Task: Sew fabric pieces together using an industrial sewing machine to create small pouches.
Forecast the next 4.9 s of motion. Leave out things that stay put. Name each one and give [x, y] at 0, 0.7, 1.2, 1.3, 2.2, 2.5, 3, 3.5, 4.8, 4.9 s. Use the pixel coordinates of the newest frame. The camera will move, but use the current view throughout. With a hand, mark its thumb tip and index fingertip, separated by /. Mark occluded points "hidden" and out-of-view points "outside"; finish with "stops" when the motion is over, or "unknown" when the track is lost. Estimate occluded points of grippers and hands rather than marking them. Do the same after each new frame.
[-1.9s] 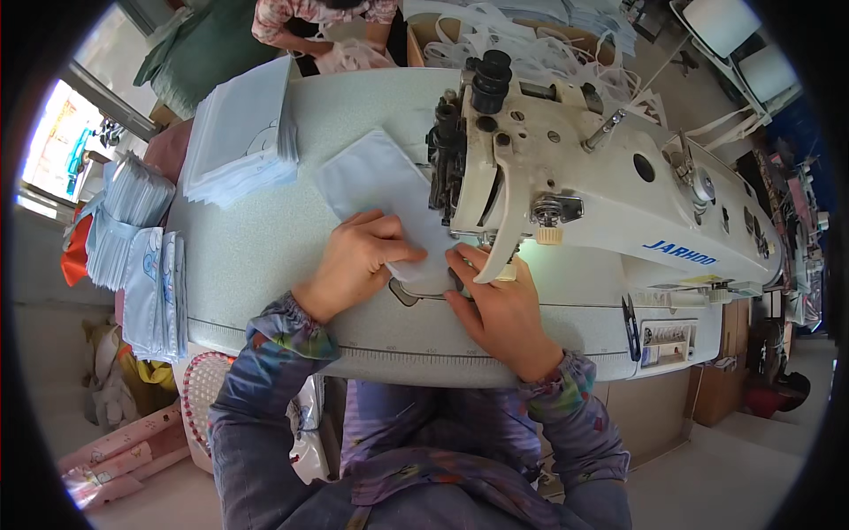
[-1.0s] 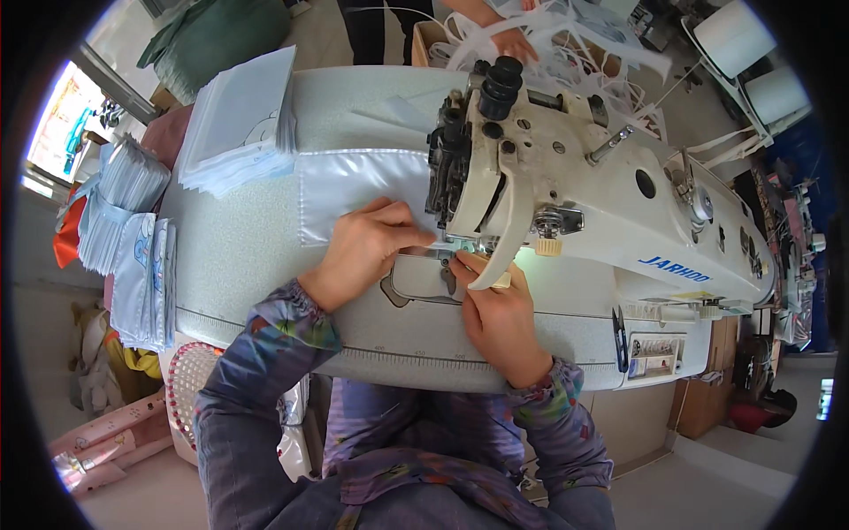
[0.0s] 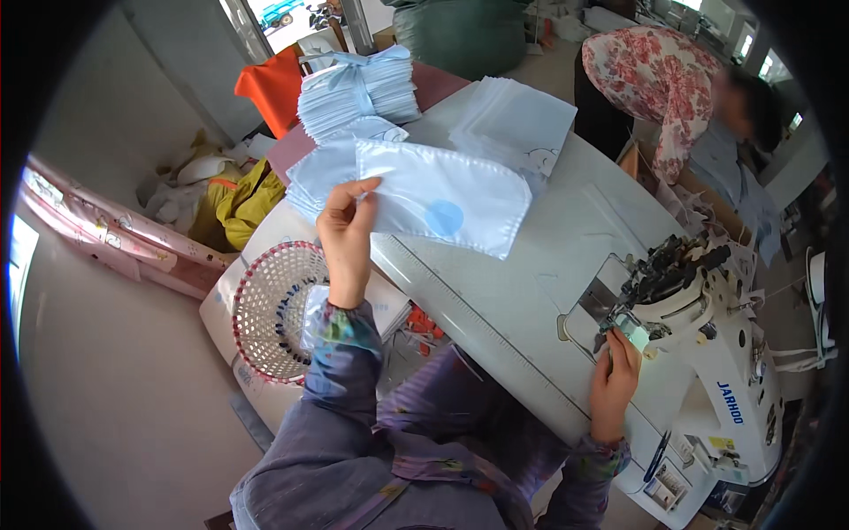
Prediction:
light blue pouch with blue dot: [440, 199] [427, 207] [425, 216] [420, 216] [356, 163] [353, 160] hidden hidden hidden hidden
stack of sewn light blue pouches: [325, 170] [325, 170] [325, 170] [325, 170] [325, 170] [344, 177] [495, 273] [511, 274] [507, 290] [509, 288]
blue and black thread snips: [657, 457] [662, 422] [560, 316] [556, 316] [598, 381] [654, 407] [658, 424] stops
left hand: [372, 198]/[377, 181] [354, 213]/[358, 192] [349, 221]/[355, 200] [347, 221]/[353, 201] [314, 191]/[264, 193] [327, 189]/[291, 196] [445, 281]/[427, 192] [475, 298]/[475, 230] [467, 301]/[467, 259] [472, 303]/[472, 257]
right hand: [609, 353]/[612, 332] [661, 426]/[666, 420] [562, 311]/[570, 313] [560, 312]/[569, 316] [586, 382]/[599, 371] [649, 404]/[668, 393] [535, 325]/[618, 239] [536, 322]/[595, 258] [526, 337]/[584, 252] [534, 331]/[589, 261]

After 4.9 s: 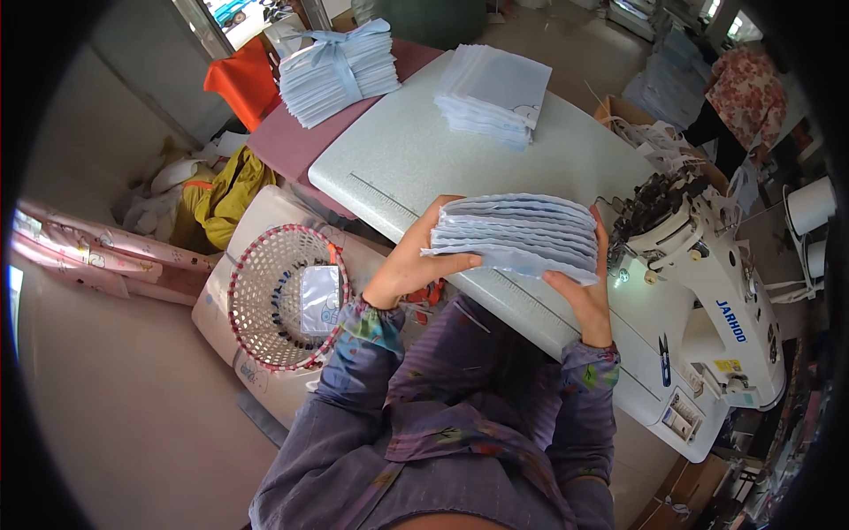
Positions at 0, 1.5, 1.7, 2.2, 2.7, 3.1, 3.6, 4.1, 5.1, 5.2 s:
stack of sewn light blue pouches: [515, 235] [498, 260] [496, 260] [339, 254] [320, 298] [320, 300] [328, 284] stops
light blue pouch fabric with curved line print: [501, 82] [501, 82] [501, 82] [501, 82] [501, 82] [501, 82] [501, 82] [502, 82] [538, 270] [544, 284]
left hand: [480, 254]/[474, 211] [445, 269]/[439, 240] [444, 269]/[439, 240] [326, 286]/[331, 272] [316, 312]/[323, 312] [323, 337]/[316, 320] [378, 196]/[370, 172] [503, 131]/[509, 102] [511, 332]/[543, 309] [512, 348]/[544, 325]
right hand: [540, 276]/[582, 208] [547, 307]/[582, 272] [547, 305]/[583, 267] [575, 325]/[601, 285] [581, 329]/[607, 292] [584, 335]/[609, 302] [571, 345]/[589, 323] [564, 347]/[580, 330] [556, 344]/[561, 319] [551, 343]/[559, 317]

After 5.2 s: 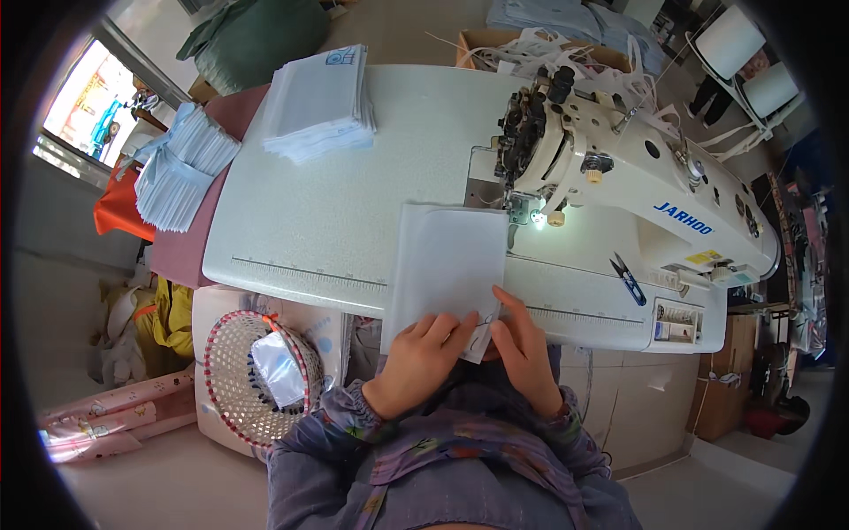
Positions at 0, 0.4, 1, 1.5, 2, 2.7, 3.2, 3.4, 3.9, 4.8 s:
light blue pouch fabric with curved line print: [448, 276] [461, 288] [457, 288] [458, 272] [455, 269] [456, 261] [456, 252] [457, 232] [461, 181] [462, 144]
left hand: [452, 348]/[473, 312] [476, 252]/[471, 230] [492, 226]/[479, 216] [502, 246]/[506, 219] [496, 241]/[501, 218] [461, 342]/[483, 322] [462, 336]/[489, 317] [462, 314]/[489, 296] [465, 255]/[492, 242] [485, 191]/[497, 184]
right hand: [491, 326]/[490, 293] [488, 333]/[490, 299] [480, 338]/[488, 304] [487, 319]/[493, 285] [484, 321]/[488, 292] [495, 336]/[502, 307] [502, 261]/[510, 223] stops

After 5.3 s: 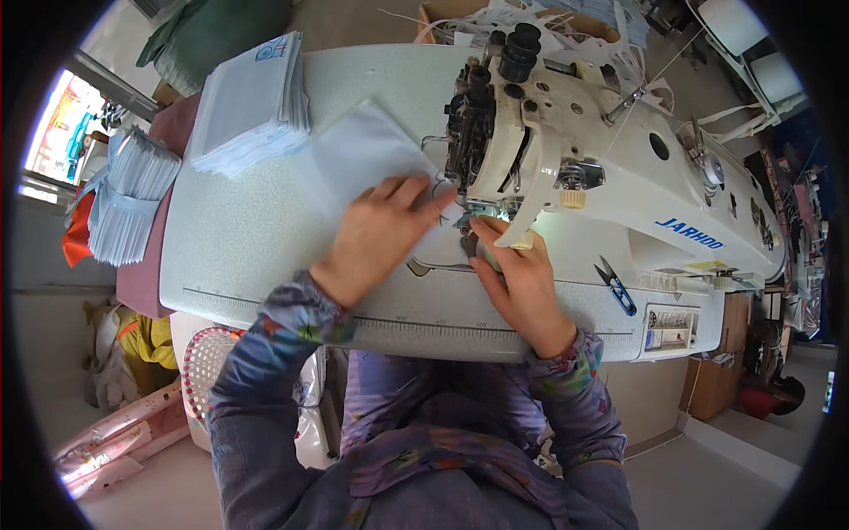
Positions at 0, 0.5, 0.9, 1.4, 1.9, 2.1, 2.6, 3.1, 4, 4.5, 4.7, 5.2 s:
light blue pouch fabric with curved line print: [375, 179] [387, 262] [386, 257] [385, 212] [383, 174] [383, 173] [416, 280] [424, 281] [422, 246] [420, 187] [413, 174] [386, 210]
left hand: [431, 227]/[447, 203] [447, 267]/[455, 229] [443, 284]/[456, 260] [422, 245]/[449, 240] [420, 205]/[448, 207] [420, 203]/[447, 207] [436, 262]/[452, 224] [453, 275]/[460, 235] [387, 323]/[409, 309] [392, 249]/[416, 244] [390, 236]/[422, 232] [424, 257]/[455, 235]
right hand: [479, 261]/[473, 226] [481, 257]/[468, 229] [485, 260]/[473, 234] [483, 259]/[470, 233] [482, 258]/[469, 231] [482, 258]/[469, 231] [491, 250]/[478, 228] [490, 254]/[473, 227] [458, 282]/[465, 234] [457, 279]/[463, 229] [456, 278]/[463, 228] [481, 260]/[466, 227]

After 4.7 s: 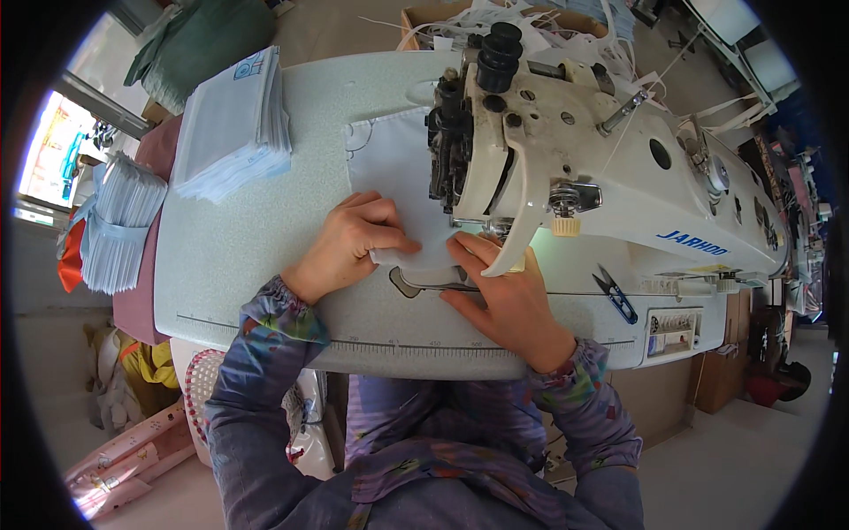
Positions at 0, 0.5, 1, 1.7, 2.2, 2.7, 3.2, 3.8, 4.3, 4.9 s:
light blue pouch fabric with curved line print: [402, 189] [375, 229] [367, 187] [321, 237] [233, 279] [226, 285] [223, 280] [223, 275] [179, 278] [170, 278]
left hand: [381, 255]/[413, 249] [417, 275]/[447, 251] [413, 241]/[436, 224] [362, 276]/[374, 260] [230, 310]/[216, 296] [220, 312]/[201, 293] [211, 310]/[198, 292] [210, 308]/[198, 290] [208, 297]/[197, 312] [252, 152]/[245, 125]
right hand: [451, 295]/[455, 244] [476, 276]/[458, 243] [487, 274]/[462, 245] [473, 271]/[459, 251] [288, 304]/[270, 283] [289, 304]/[269, 289] [285, 288]/[263, 272] [286, 286]/[263, 266] [329, 321]/[309, 299] [603, 317]/[613, 290]

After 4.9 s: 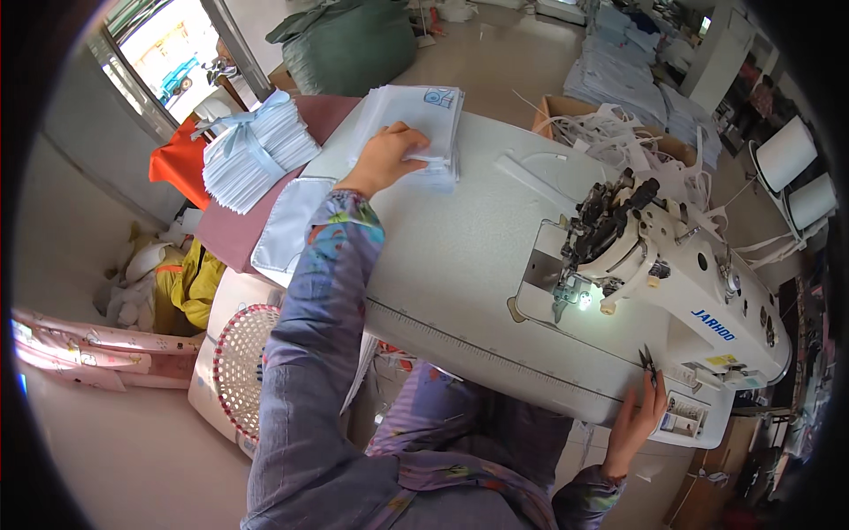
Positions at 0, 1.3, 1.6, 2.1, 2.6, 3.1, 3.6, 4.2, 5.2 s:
light blue pouch fabric with cartoon print: [414, 122] [430, 128] [493, 321] [489, 342] [488, 337] [500, 341] [504, 329] [510, 322] [511, 323]
left hand: [419, 163]/[422, 140] [423, 163]/[440, 149] [479, 385]/[505, 370] [525, 288]/[517, 277] [525, 275]/[507, 272] [540, 326]/[554, 298] [541, 316]/[554, 289] [502, 388]/[526, 368] [495, 398]/[517, 389]
right hand: [634, 393]/[647, 372] [550, 389]/[553, 368] [521, 361]/[527, 331] [510, 373]/[525, 339] [506, 368]/[529, 335] [513, 377]/[536, 347] [517, 367]/[540, 335] [523, 394]/[539, 354] [524, 398]/[540, 360]

